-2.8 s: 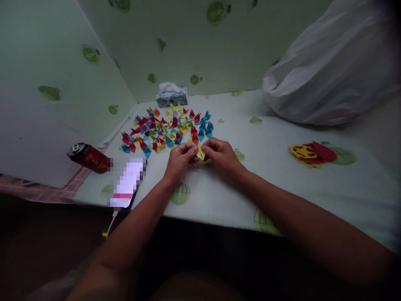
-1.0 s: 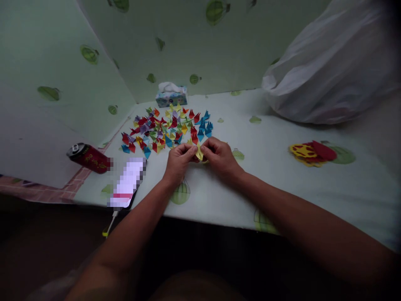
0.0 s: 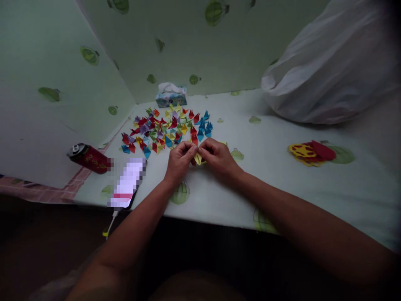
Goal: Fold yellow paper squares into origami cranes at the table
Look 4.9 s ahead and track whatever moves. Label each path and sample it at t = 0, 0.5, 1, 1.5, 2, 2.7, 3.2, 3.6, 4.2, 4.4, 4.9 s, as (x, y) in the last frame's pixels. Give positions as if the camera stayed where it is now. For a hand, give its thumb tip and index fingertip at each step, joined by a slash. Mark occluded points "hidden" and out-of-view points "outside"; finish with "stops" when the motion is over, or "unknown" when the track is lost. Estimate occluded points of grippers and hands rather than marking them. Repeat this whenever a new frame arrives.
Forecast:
folded yellow origami paper: (198, 157) (197, 155) (197, 151) (197, 148) (199, 151) stops
left hand: (199, 146)/(196, 152) (196, 146)/(193, 148) (196, 144)/(190, 148) (195, 146)/(188, 141) (198, 147)/(193, 149) (198, 145)/(196, 148) (199, 146)/(197, 148) (201, 147)/(194, 149) (202, 149)/(197, 153) (198, 145)/(198, 150) (198, 145)/(197, 149)
right hand: (198, 149)/(204, 156) (194, 152)/(201, 150) (198, 149)/(203, 147) (198, 147)/(203, 147) (199, 144)/(203, 149) stops

